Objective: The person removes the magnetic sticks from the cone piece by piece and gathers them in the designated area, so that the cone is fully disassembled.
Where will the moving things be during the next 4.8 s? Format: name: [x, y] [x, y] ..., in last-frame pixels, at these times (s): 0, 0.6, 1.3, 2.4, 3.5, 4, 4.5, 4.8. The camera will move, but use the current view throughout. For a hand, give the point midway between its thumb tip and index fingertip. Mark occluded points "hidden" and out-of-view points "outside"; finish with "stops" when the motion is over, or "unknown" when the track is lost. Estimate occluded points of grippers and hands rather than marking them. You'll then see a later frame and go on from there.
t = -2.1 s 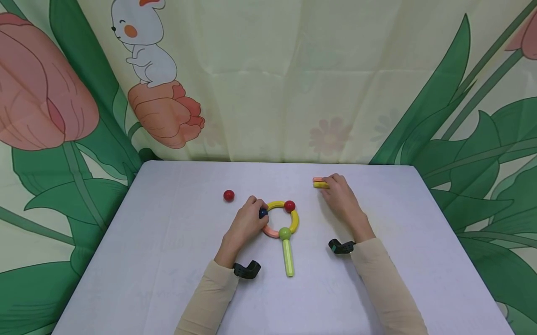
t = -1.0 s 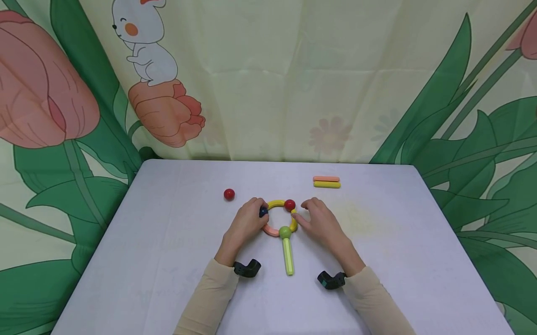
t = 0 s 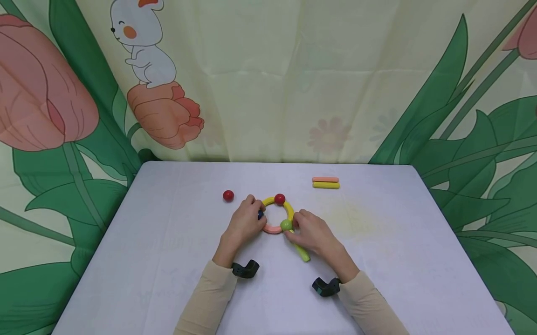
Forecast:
light green straight magnetic stick: [300, 248] [302, 221] [295, 219] [295, 219] [304, 214] [312, 203] [319, 196] [321, 192]
yellow curved magnetic stick: [289, 209] [282, 202] [266, 204] [262, 205] stops
yellow curved magnetic stick: [268, 201] [260, 202] [247, 214] [245, 217] stops
red magnetic ball: [279, 199] [268, 198] [253, 205] stops
light green magnetic ball: [286, 225] [289, 215] [282, 217] stops
left hand: [266, 215] [270, 223] [282, 219] stops
right hand: [293, 232] [299, 220] [291, 220] [292, 220] [304, 215] [315, 204] [323, 196] [325, 193]

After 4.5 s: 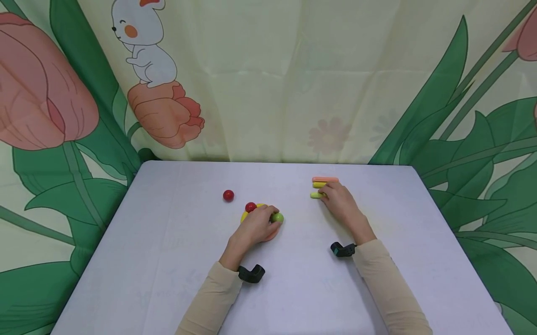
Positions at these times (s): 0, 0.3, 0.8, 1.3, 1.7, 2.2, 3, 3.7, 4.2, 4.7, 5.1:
yellow curved magnetic stick: [261, 206] [260, 205] [261, 205] [260, 205] [262, 204] [283, 206] [285, 222] [283, 225] [283, 226] [286, 227] hidden
yellow curved magnetic stick: [244, 217] [244, 217] [244, 216] [244, 217] [246, 215] [259, 200] [277, 196] stops
red magnetic ball: [251, 207] [251, 207] [251, 207] [250, 207] [252, 206] [272, 196] [290, 200] [290, 204] stops
dark blue magnetic ball: hidden hidden hidden hidden hidden [251, 213] [263, 198] stops
light green magnetic ball: [278, 219] [278, 218] [278, 218] [278, 218] [279, 219] [281, 222] [275, 224] [272, 226] stops
pink curved magnetic stick: [272, 237] [272, 237] [273, 237] [272, 237] hidden hidden hidden [259, 211] stops
right hand: [323, 197] [325, 193] [326, 190] [327, 189] [321, 193] [307, 202] [289, 218] [281, 226] [280, 228] [283, 229] [289, 222]

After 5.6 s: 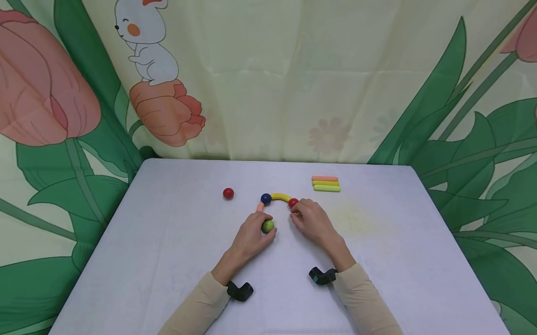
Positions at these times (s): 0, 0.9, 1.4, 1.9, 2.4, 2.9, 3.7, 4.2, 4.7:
yellow curved magnetic stick: hidden [303, 211] [303, 214] [303, 214] [307, 214] [308, 215] [313, 209] [329, 200] [336, 197]
yellow curved magnetic stick: [280, 196] [280, 198] [278, 201] [278, 202] [278, 203] [275, 205] [279, 206] [277, 207] [273, 211]
red magnetic ball: [294, 203] [294, 205] [292, 210] [292, 210] [291, 212] [288, 215] [288, 216] [287, 216] [282, 219]
dark blue magnetic ball: [266, 198] [266, 201] [263, 204] [264, 205] [263, 205] [260, 207] [259, 206] [258, 206] hidden
light green magnetic ball: [268, 226] [261, 228] [253, 231] [248, 230] [248, 230] [244, 229] [240, 229] [241, 231] hidden
pink curved magnetic stick: [260, 209] [256, 211] [252, 214] [251, 214] [250, 214] [249, 212] [245, 214] [244, 216] [239, 228]
left hand: [277, 225] [269, 228] [260, 231] [256, 230] [254, 230] [255, 226] [287, 216] [289, 216] [281, 219]
right hand: [295, 215] [303, 210] [301, 213] [302, 214] [305, 213] [309, 215] [316, 210] [334, 201] [341, 199]

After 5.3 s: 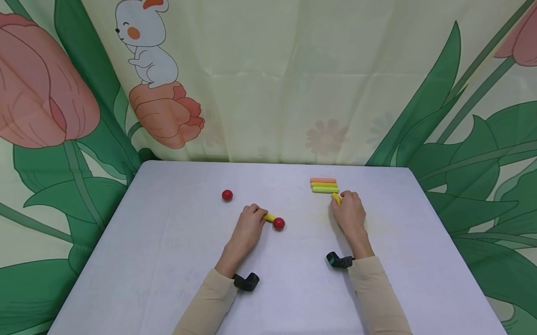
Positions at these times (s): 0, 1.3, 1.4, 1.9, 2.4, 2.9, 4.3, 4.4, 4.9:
red magnetic ball: [279, 223] [280, 222] [281, 222] [282, 222] [284, 221] [291, 213] [341, 190] [343, 191] [345, 195]
right hand: [342, 198] [286, 214] [283, 217] [279, 223] [282, 222] [290, 213] [343, 190] [345, 190] [347, 193]

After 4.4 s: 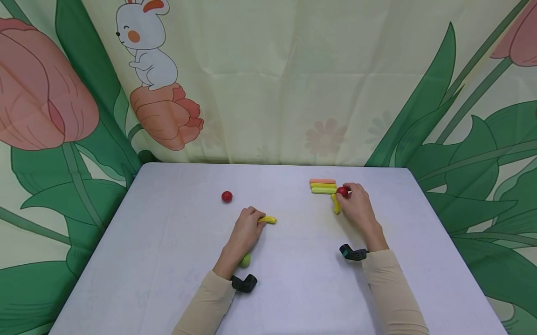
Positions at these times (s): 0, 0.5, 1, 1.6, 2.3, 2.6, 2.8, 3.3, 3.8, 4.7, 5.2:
yellow curved magnetic stick: [267, 219] [267, 219] [267, 219] [267, 219] [267, 219] [266, 220] [266, 220] [268, 220] [279, 221] [285, 222] [284, 221]
dark blue magnetic ball: hidden hidden hidden hidden hidden [253, 224] [252, 225] [253, 226] [262, 225] [268, 225] [267, 224]
light green magnetic ball: [245, 262] [245, 261] [245, 262] [245, 261] [244, 261] [243, 260] [243, 261] [244, 260] [249, 257] [259, 256] [260, 256]
left hand: [267, 221] [267, 221] [267, 221] [268, 221] [267, 221] [263, 224] [260, 227] [258, 229] [267, 228] [273, 227] [272, 227]
right hand: [344, 191] [347, 193] [347, 193] [347, 192] [344, 189] [334, 192] [328, 194] [314, 198] [298, 207] [286, 224] [287, 225]

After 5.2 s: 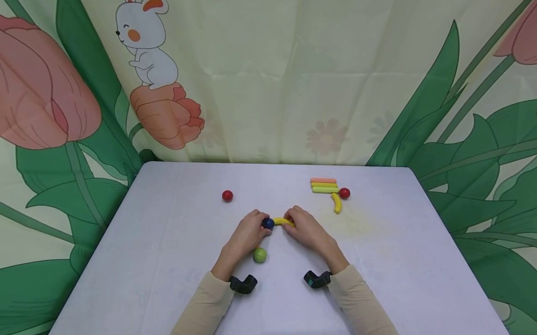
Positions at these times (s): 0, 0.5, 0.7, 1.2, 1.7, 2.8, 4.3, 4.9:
yellow curved magnetic stick: [284, 221] [285, 219] [284, 218] [284, 214] [295, 206] [323, 198] hidden [331, 203]
pink curved magnetic stick: hidden hidden hidden hidden hidden [258, 246] [257, 245] [261, 228]
right hand: [287, 224] [288, 222] [287, 221] [287, 216] [298, 209] [327, 202] [320, 196] [295, 203]

